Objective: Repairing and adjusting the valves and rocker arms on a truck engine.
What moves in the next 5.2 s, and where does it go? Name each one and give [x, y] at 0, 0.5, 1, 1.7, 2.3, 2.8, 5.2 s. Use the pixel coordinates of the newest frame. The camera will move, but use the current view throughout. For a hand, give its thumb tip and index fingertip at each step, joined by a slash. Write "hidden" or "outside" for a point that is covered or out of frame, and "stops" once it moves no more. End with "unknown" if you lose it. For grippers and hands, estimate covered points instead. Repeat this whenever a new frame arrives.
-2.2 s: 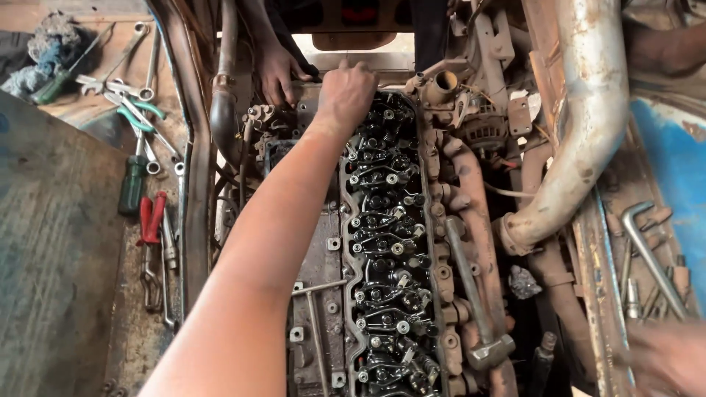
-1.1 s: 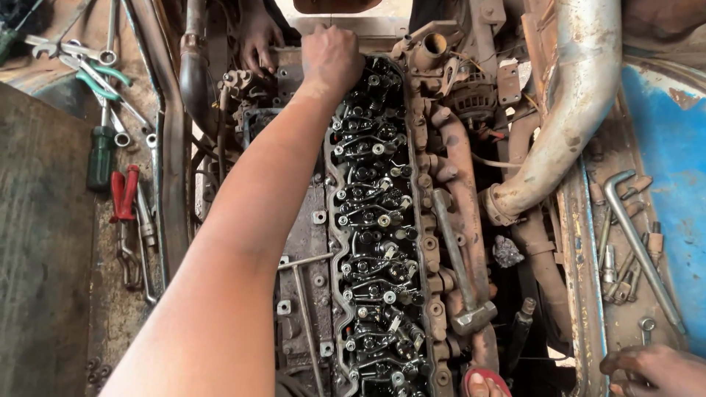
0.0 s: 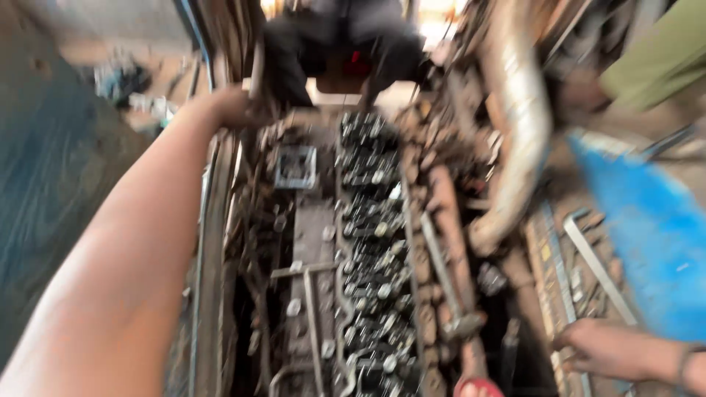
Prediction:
left hand: [266, 122]/[256, 116] [191, 161]/[187, 160] [179, 163]/[175, 161] [183, 176]/[178, 174] [179, 169]/[170, 167] [299, 210]/[297, 200] [282, 230]/[273, 220]

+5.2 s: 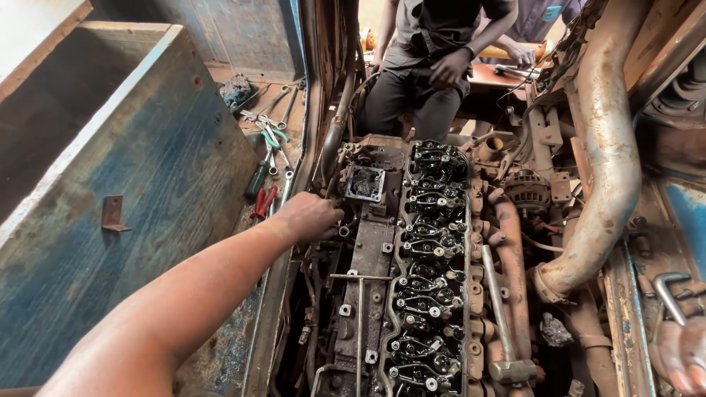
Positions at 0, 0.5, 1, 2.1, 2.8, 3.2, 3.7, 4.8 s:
left hand: [334, 230]/[328, 220] [310, 246]/[313, 227] [316, 236]/[317, 222] [324, 254]/[329, 242] [331, 256]/[335, 244] [333, 260]/[339, 245] [316, 249]/[322, 235] [312, 242]/[318, 226]

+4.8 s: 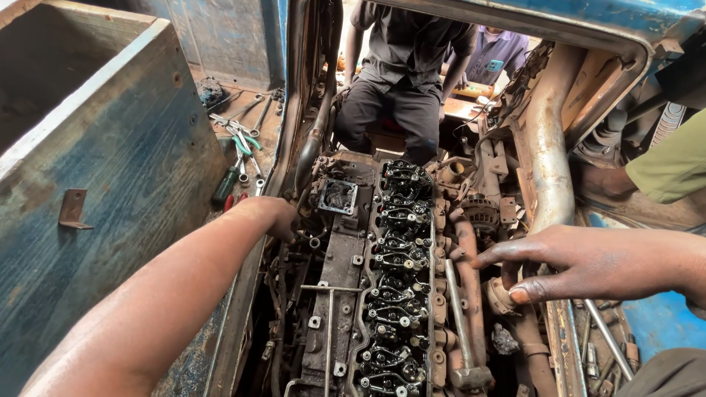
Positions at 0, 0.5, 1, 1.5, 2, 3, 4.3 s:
left hand: [289, 243]/[294, 229] [318, 229]/[316, 217] [430, 214]/[431, 201] [315, 232]/[310, 220] [315, 285]/[323, 264] [407, 237]/[415, 223] [342, 304]/[349, 284]
right hand: [511, 296]/[471, 265] [502, 267]/[473, 216] [514, 351]/[494, 342] [502, 240]/[493, 220] [484, 262]/[478, 247] [480, 218]/[481, 200] [512, 196]/[502, 173]

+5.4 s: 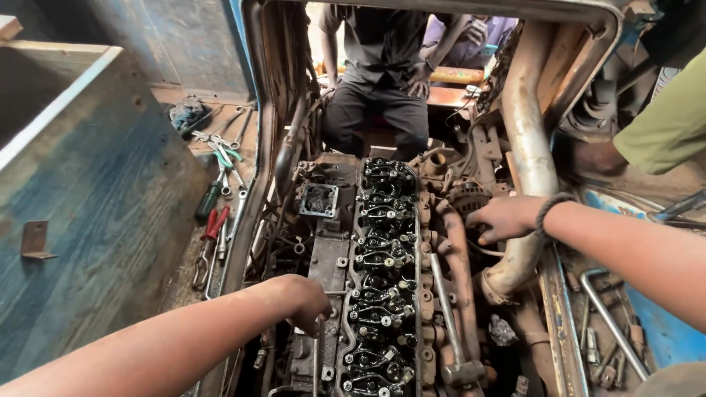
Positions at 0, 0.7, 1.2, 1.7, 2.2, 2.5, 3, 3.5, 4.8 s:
left hand: [314, 340]/[326, 318] [318, 339]/[336, 314] [320, 339]/[337, 313] [324, 280]/[338, 248] [314, 146]/[312, 123] [388, 96]/[382, 73] [378, 293]/[350, 269] [301, 222]/[280, 192] [349, 153]/[352, 149]
right hand: [482, 244]/[468, 223] [451, 322]/[428, 304] [444, 314]/[421, 293] [424, 223]/[416, 205] [507, 107]/[503, 93] [422, 195]/[431, 187] [450, 227]/[463, 227] [436, 273]/[447, 284] [392, 206]/[400, 226]

